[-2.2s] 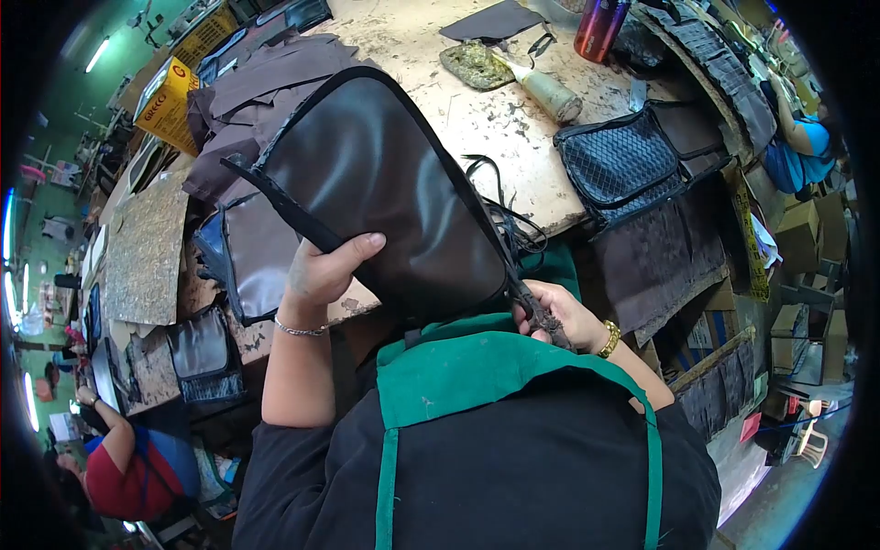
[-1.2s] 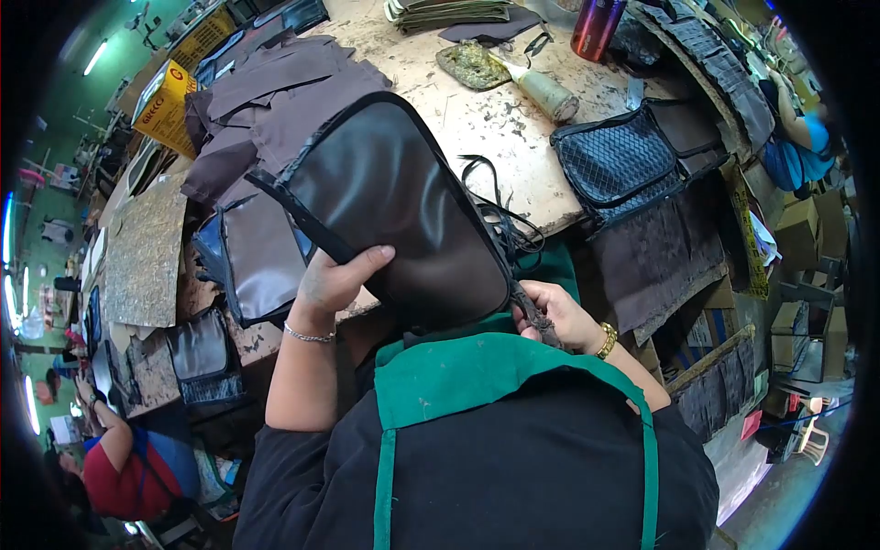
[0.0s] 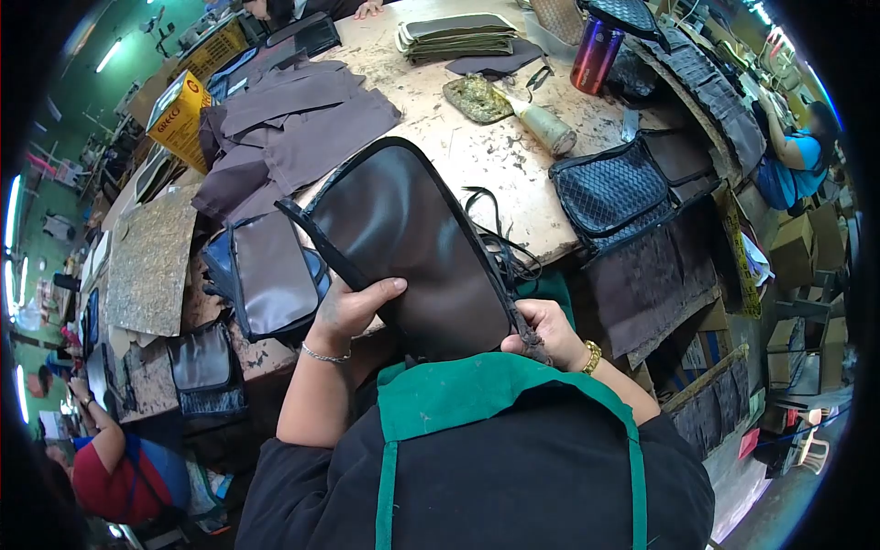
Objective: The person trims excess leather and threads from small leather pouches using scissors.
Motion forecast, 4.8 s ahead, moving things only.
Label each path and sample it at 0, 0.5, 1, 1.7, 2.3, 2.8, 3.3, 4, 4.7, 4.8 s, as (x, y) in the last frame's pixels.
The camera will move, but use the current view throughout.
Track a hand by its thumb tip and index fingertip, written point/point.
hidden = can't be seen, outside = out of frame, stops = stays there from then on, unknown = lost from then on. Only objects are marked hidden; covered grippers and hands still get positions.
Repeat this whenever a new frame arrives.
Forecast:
black woven leather zip pouch with brown lining: (406, 250) (414, 260) (413, 261) (416, 262) (420, 258) (425, 260) (424, 252) (414, 257) (397, 264) (396, 267)
large metal scissors: (498, 282) (497, 277) (497, 281) (495, 271) (494, 264) (499, 262) (499, 241) (504, 241) (510, 255) (508, 256)
left hand: (400, 284)/(401, 248) (412, 300)/(412, 265) (411, 299)/(410, 258) (414, 301)/(417, 266) (413, 269)/(413, 233) (421, 273)/(420, 238) (419, 272)/(415, 228) (402, 272)/(409, 220) (374, 272)/(395, 207) (376, 271)/(397, 216)
right hand: (503, 348)/(516, 336) (514, 358)/(486, 316) (501, 352)/(519, 341) (497, 341)/(514, 329) (495, 350)/(512, 324) (493, 333)/(523, 327) (503, 327)/(514, 305) (509, 331)/(523, 307) (521, 340)/(540, 324) (523, 345)/(539, 323)

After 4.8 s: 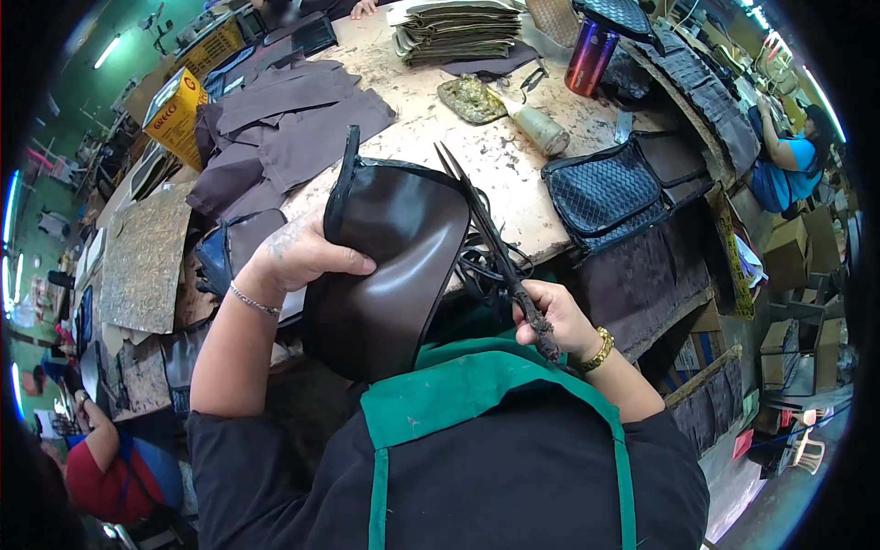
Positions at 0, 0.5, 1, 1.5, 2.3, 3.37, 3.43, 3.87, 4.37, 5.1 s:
black woven leather zip pouch with brown lining: (388, 264) (383, 270) (368, 280) (366, 286) (316, 237) (361, 194) (363, 195) (397, 195) (378, 226) (366, 337)
large metal scissors: (499, 254) (501, 260) (498, 278) (483, 286) (436, 142) (449, 146) stops
left hand: (368, 267)/(390, 213) (362, 272)/(389, 223) (343, 279)/(378, 233) (347, 284)/(379, 248) (305, 226)/(302, 201) (360, 202)/(361, 207) (365, 207)/(362, 212) (329, 217)/(320, 203) (382, 263)/(378, 245) (418, 342)/(436, 310)
right hand: (514, 342)/(530, 321) (523, 344)/(538, 322) (523, 355)/(552, 336) (500, 351)/(527, 339) (466, 163)/(475, 152) (392, 244)/(400, 227) (397, 245)/(402, 227) (449, 180)/(445, 154) (374, 292)/(362, 268) (443, 325)/(450, 316)

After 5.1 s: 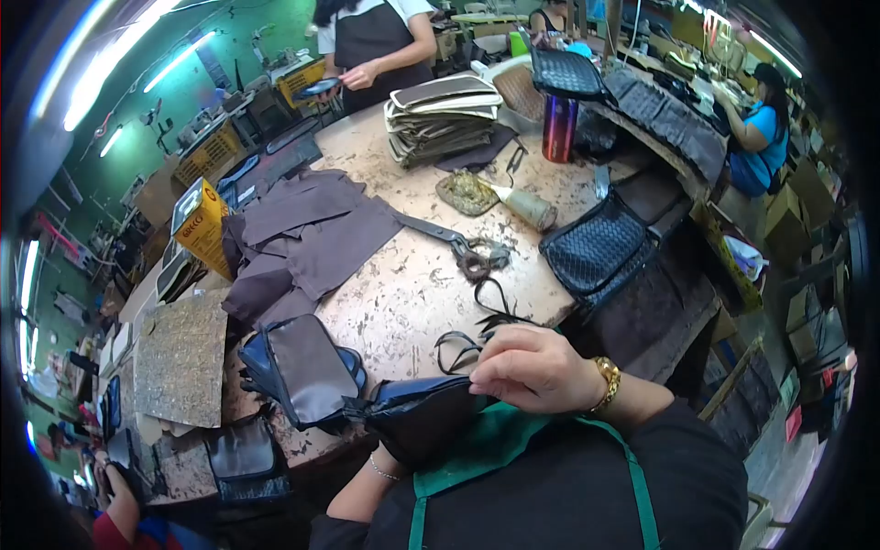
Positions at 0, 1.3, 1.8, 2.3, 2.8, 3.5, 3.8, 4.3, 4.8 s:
black woven leather zip pouch with brown lining: (419, 412) (419, 357) (448, 376) (446, 390) (458, 413) (478, 414) (468, 385) (434, 375) (440, 370)
left hand: (461, 412)/(471, 384) (436, 361)/(430, 340) (407, 440)/(433, 410) (400, 383)/(383, 367) (430, 413)/(423, 363) (462, 396)/(481, 361) (444, 385)/(413, 330) (403, 345)/(422, 323) (434, 385)/(404, 345)
right hand: (482, 390)/(486, 382) (465, 382)/(436, 339) (500, 332)/(489, 327) (493, 379)/(480, 354) (496, 400)/(480, 400) (517, 435)/(491, 433) (502, 412)/(486, 408) (455, 409)/(447, 412) (485, 406)/(463, 331)

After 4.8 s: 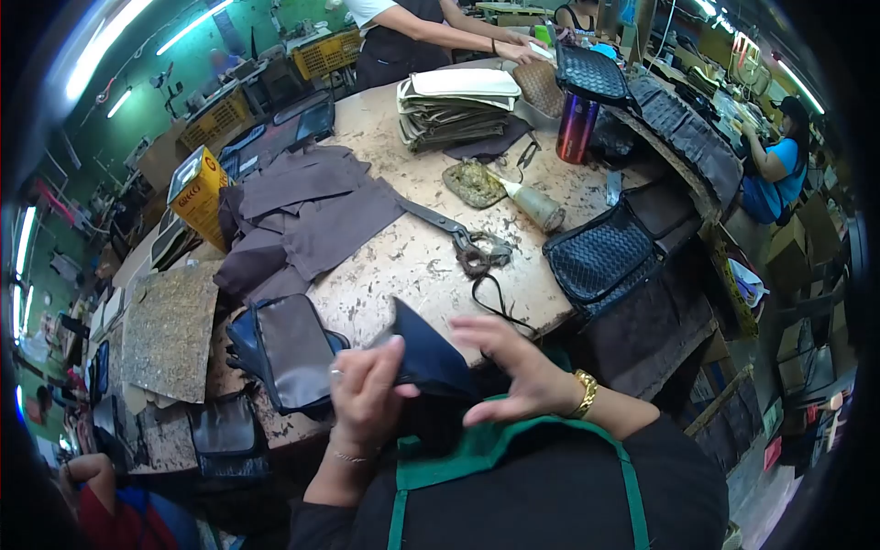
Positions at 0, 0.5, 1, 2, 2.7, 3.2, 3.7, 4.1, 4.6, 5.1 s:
black woven leather zip pouch with brown lining: (429, 374) (425, 415) (476, 454) (443, 326) (423, 355) (434, 357) (427, 362) (444, 368) (462, 391) (473, 357)
left hand: (421, 389)/(394, 344) (423, 429)/(401, 388) (394, 498)/(419, 485) (433, 313)/(411, 264) (408, 322)/(383, 290) (396, 346)/(406, 306) (462, 368)/(461, 338) (468, 376)/(461, 330) (450, 417)/(461, 363) (404, 395)/(427, 300)
right hand: (471, 414)/(456, 337) (472, 441)/(455, 434) (534, 431)/(522, 428) (458, 332)/(458, 321) (464, 355)/(459, 327) (473, 347)/(466, 340) (479, 349)/(472, 339) (475, 381)/(460, 363) (431, 413)/(418, 384) (446, 357)/(420, 336)

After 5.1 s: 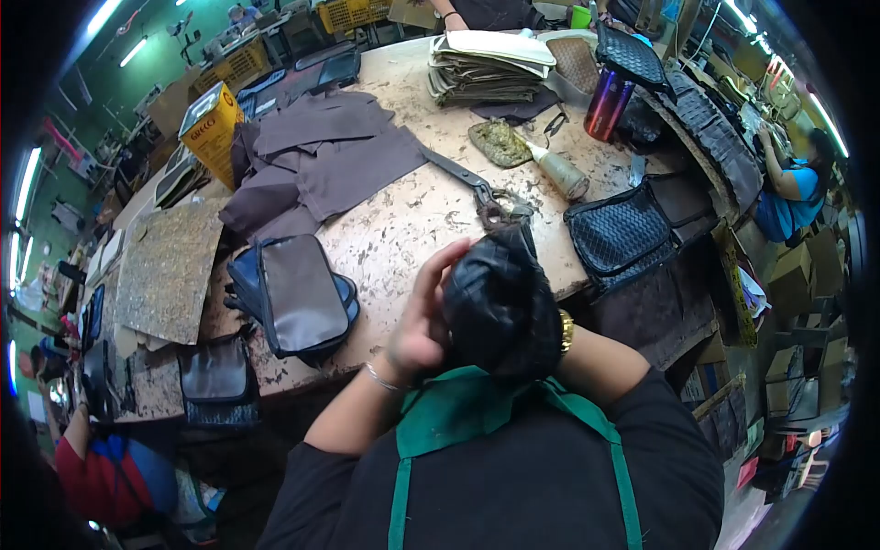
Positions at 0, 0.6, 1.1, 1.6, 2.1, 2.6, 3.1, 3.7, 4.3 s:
black woven leather zip pouch with brown lining: (499, 305) (496, 373) (505, 352) (522, 336) (512, 325) (523, 323) (526, 318) (514, 321) (522, 307)
left hand: (427, 336)/(458, 238) (519, 325)/(495, 326) (502, 282)/(522, 269) (526, 324)/(503, 274) (501, 305)/(510, 270) (523, 290)/(520, 268) (499, 285)/(507, 253) (515, 306)/(525, 239) (521, 268)/(501, 227)
right hand: (469, 303)/(441, 280) (475, 383)/(457, 357) (488, 374)/(461, 359) (481, 349)/(464, 319) (476, 338)/(462, 300) (486, 331)/(471, 293) (484, 333)/(477, 281) (465, 332)/(455, 290) (479, 316)/(460, 271)

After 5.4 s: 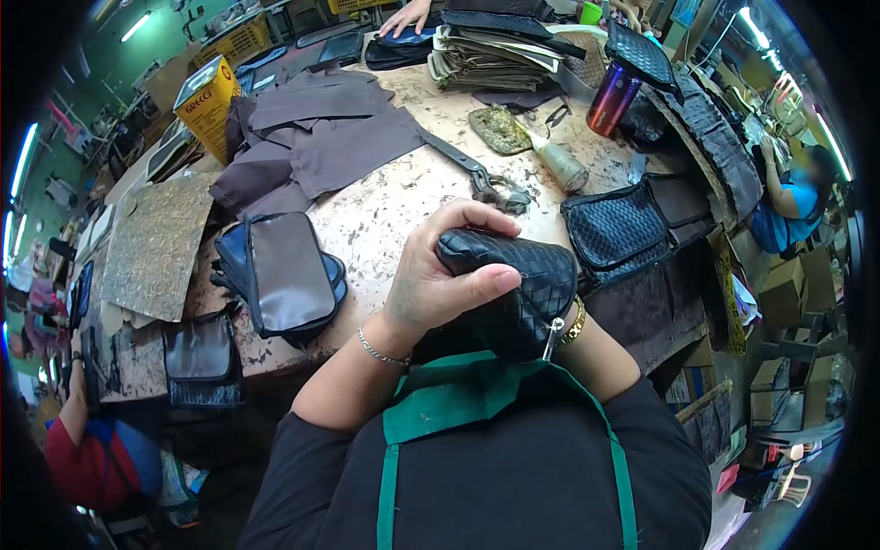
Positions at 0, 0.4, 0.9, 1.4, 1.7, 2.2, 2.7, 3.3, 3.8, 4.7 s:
black woven leather zip pouch with brown lining: (512, 291) (523, 301) (548, 305) (550, 288) (540, 288) (488, 279) (475, 271) (470, 283) (482, 289) (485, 287)
left hand: (517, 276)/(506, 225) (522, 259)/(516, 241) (510, 298)/(528, 226) (545, 280)/(551, 209) (533, 286)/(531, 211) (429, 242)/(470, 217) (420, 222)/(440, 206) (425, 257)/(405, 212) (438, 265)/(450, 242) (436, 275)/(453, 271)
right hand: (483, 290)/(456, 250) (487, 285)/(463, 259) (509, 278)/(483, 259) (480, 292)/(465, 246) (479, 295)/(466, 242) (493, 265)/(470, 230) (496, 244)/(495, 230) (469, 252)/(466, 242) (475, 254)/(474, 250) (471, 262)/(469, 258)

